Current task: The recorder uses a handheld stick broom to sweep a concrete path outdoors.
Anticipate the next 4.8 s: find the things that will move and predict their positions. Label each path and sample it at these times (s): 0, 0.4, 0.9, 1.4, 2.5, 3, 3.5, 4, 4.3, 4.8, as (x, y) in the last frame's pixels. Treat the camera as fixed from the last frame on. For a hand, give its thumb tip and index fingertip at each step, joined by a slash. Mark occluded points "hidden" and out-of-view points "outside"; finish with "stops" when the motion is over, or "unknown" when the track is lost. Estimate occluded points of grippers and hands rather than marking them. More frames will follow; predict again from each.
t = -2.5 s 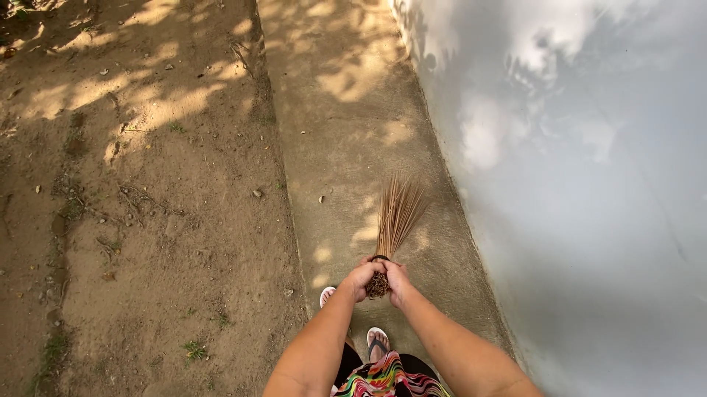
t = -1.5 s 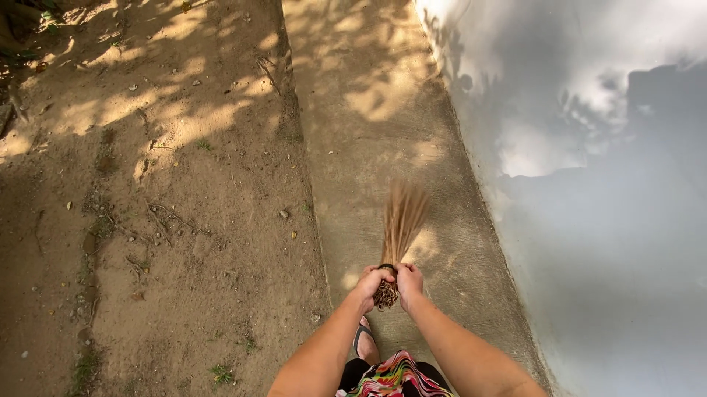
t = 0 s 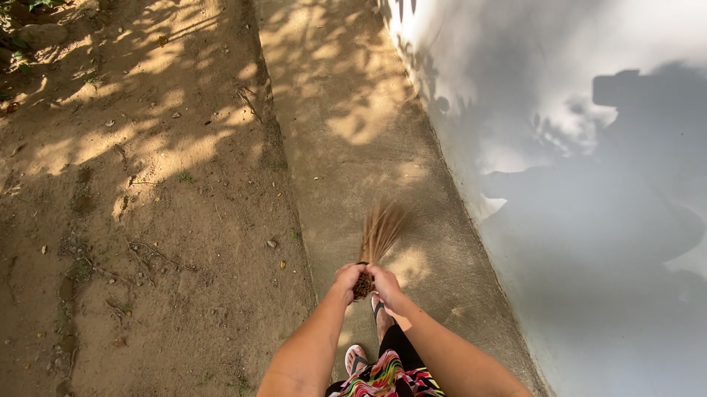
stick broom: (374, 248) (298, 256) (410, 225) (332, 236) (344, 206) (295, 187) (347, 204) (284, 182) (357, 161) (356, 165)
left hand: (367, 269)/(365, 265) (325, 271)/(306, 272) (400, 255)/(393, 243) (346, 260)/(334, 257) (345, 229)/(336, 226) (319, 212)/(299, 211) (333, 227)/(331, 227) (308, 206)/(295, 207) (356, 187)/(345, 185) (347, 187)/(342, 188)
right hand: (372, 266)/(367, 270) (337, 272)/(334, 277) (403, 248)/(403, 251) (348, 256)/(346, 261) (351, 223)/(348, 227) (326, 211)/(325, 218) (338, 219)/(343, 228) (314, 202)/(311, 209) (358, 186)/(360, 189) (349, 176)/(348, 188)

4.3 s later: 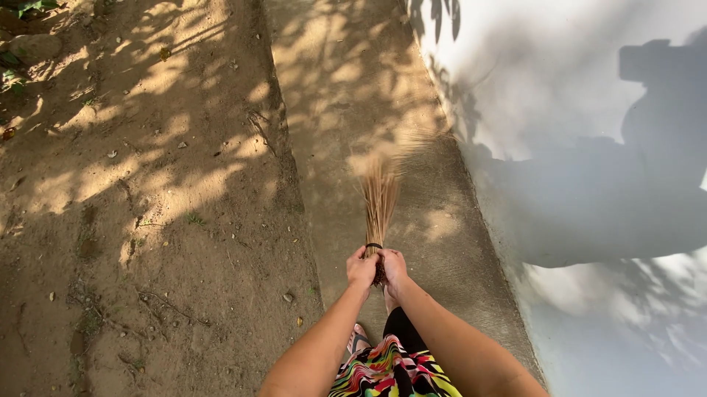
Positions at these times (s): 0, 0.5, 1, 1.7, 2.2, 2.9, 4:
stick broom: (377, 221) (374, 220) (324, 218) (316, 217) (371, 178) (294, 177) (336, 158)
left hand: (376, 255)/(364, 246) (364, 243)/(358, 241) (341, 244)/(327, 242) (324, 238)/(312, 239) (369, 217)/(359, 210) (296, 201)/(288, 203) (330, 178)/(330, 178)
right hand: (378, 252)/(380, 252) (368, 241)/(366, 250) (350, 241)/(348, 246) (337, 234)/(334, 242) (374, 209)/(374, 209) (299, 200)/(298, 201) (337, 172)/(332, 182)

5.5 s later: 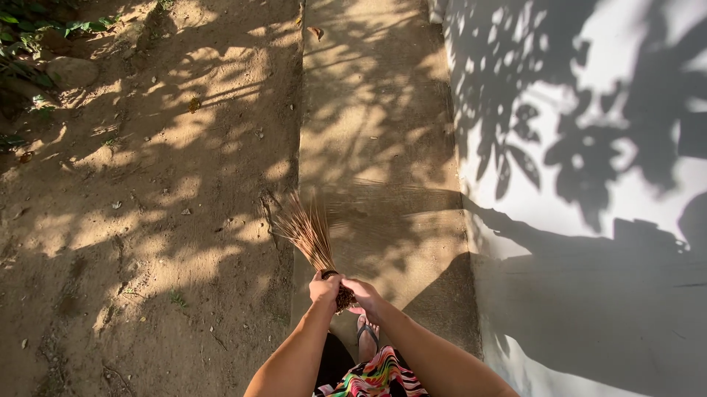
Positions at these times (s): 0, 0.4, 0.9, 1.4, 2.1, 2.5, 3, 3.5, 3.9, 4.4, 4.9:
stick broom: (317, 249) (396, 225) (345, 233) (313, 192) (410, 183) (307, 169) (403, 171) (327, 169) (360, 188) (335, 209) (365, 174)
left hand: (342, 276)/(326, 271) (397, 259)/(390, 246) (337, 253)/(337, 257) (331, 226)/(318, 223) (402, 202)/(400, 201) (331, 193)/(326, 193) (393, 199)/(390, 192) (351, 196)/(336, 198) (367, 215)/(355, 214) (344, 231)/(335, 229) (366, 203)/(357, 195)
right hand: (344, 279)/(340, 283) (403, 252)/(400, 250) (341, 255)/(337, 263) (341, 227)/(335, 231) (407, 201)/(401, 203) (344, 197)/(337, 201) (399, 196)/(400, 202) (364, 198)/(358, 204) (381, 211)/(376, 216) (359, 223)/(356, 230) (362, 181)/(355, 194)

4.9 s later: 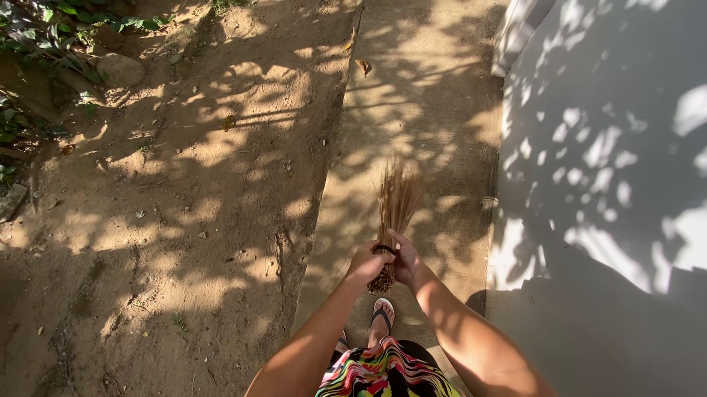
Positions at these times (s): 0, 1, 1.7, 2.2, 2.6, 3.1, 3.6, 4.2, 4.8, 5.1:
stick broom: (393, 223) (400, 202) (399, 203) (426, 218) (438, 236) (293, 212) (415, 220) (317, 198) (435, 203) (392, 201)
left hand: (393, 258)/(382, 244) (428, 222)/(417, 223) (422, 245)/(413, 234) (422, 255)/(411, 240) (416, 264)/(417, 252) (335, 234)/(317, 232) (403, 249)/(397, 237) (339, 221)/(328, 217) (425, 227)/(421, 219) (390, 223)/(388, 221)
right hand: (390, 230)/(380, 240) (427, 227)/(412, 216) (399, 252)/(399, 234) (410, 233)/(401, 240) (417, 246)/(405, 251) (354, 243)/(348, 250) (415, 242)/(418, 246) (346, 229)/(343, 228) (433, 227)/(428, 228) (403, 221)/(396, 223)

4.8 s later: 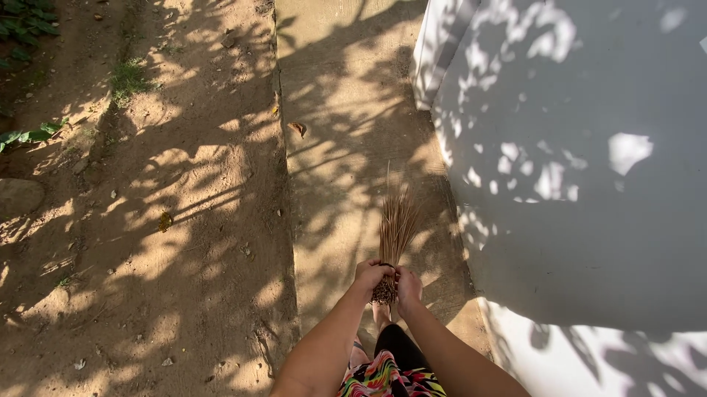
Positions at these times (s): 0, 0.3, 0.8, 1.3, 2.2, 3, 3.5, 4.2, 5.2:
stick broom: (392, 243) (351, 252) (315, 229) (395, 230) (376, 223) (287, 229) (375, 208) (283, 204) (305, 184)
curled dry brown leaf: (298, 129) (298, 129) (298, 129) (298, 129) (298, 129) (298, 129) (298, 129) (250, 120) (243, 99)
left hand: (391, 271)/(384, 262) (356, 274)/(352, 272) (341, 252)/(324, 252) (384, 254)/(380, 251) (376, 249)/(365, 242) (327, 252)/(301, 249) (362, 232)/(359, 224) (318, 221)/(295, 220) (298, 201)/(293, 202)
right hand: (397, 267)/(394, 268) (367, 272)/(361, 275) (362, 262)/(360, 254) (395, 268)/(390, 261) (378, 246)/(379, 245) (337, 254)/(330, 257) (369, 231)/(367, 240) (344, 222)/(335, 228) (300, 199)/(300, 205)

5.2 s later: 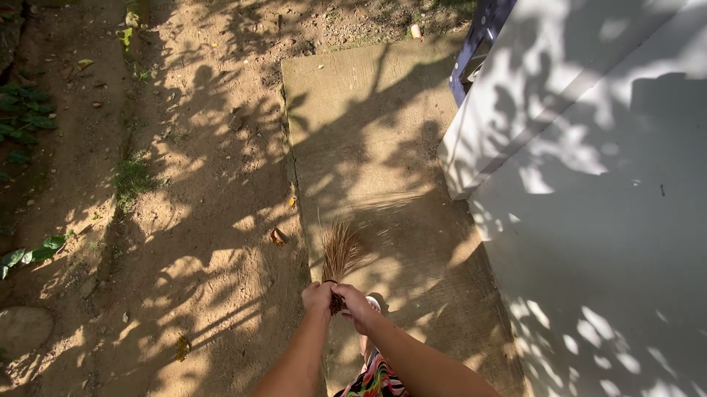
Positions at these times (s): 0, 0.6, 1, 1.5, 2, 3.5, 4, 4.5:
stick broom: (336, 262) (371, 246) (418, 264) (374, 263) (315, 250) (381, 283) outside (459, 368)
left hand: (332, 283)/(324, 281) (385, 282)/(365, 267) (402, 294)/(392, 283) (365, 285)/(356, 277) (344, 270)/(314, 267) (372, 315)/(365, 299) outside (430, 370)/(431, 359)
right hand: (336, 285)/(335, 288) (386, 271)/(378, 274) (400, 286)/(411, 285) (361, 285)/(369, 282) (337, 268)/(330, 269) (375, 313)/(377, 307) outside (435, 380)/(435, 373)

